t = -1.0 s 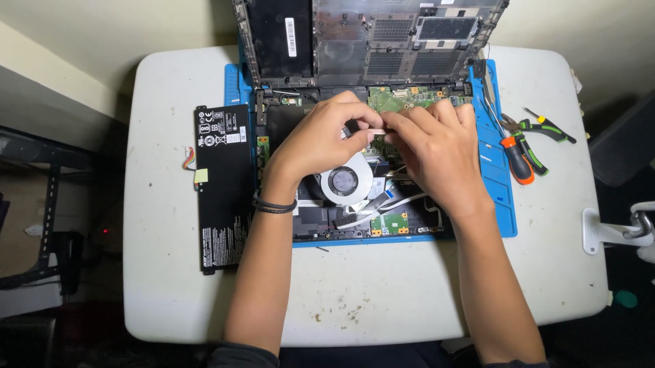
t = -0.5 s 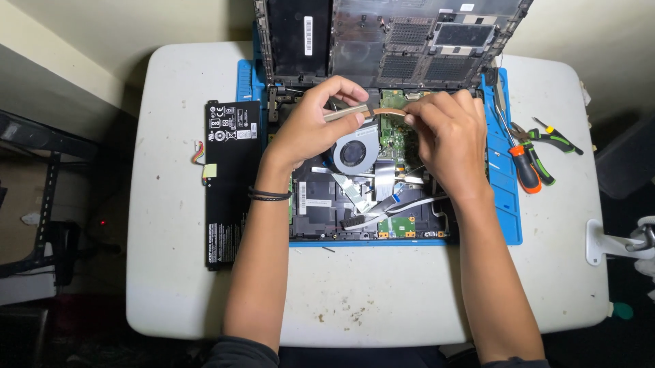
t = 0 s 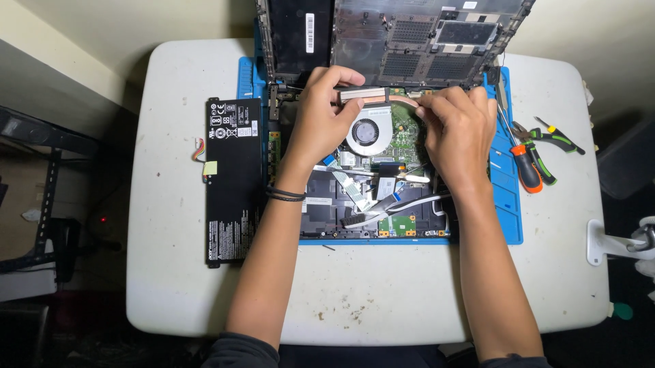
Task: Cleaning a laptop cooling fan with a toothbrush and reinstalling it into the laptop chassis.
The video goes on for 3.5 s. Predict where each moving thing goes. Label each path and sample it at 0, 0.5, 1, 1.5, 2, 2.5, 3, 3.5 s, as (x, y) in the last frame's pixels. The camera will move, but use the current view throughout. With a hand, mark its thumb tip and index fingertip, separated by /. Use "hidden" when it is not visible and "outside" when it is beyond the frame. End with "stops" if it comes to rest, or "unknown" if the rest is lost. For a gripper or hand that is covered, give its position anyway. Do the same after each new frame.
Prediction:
left hand: (359, 101)/(363, 84) (363, 100)/(364, 92) (356, 104)/(363, 94) (353, 106)/(362, 100) (358, 110)/(363, 106) (357, 114)/(364, 106) (356, 113)/(362, 105) (324, 102)/(357, 96)
right hand: (421, 103)/(419, 104) (421, 104)/(420, 106) (422, 104)/(420, 107) (415, 105)/(416, 108) (417, 107)/(414, 105) (414, 109)/(413, 106) (410, 111)/(410, 103) (413, 103)/(408, 101)

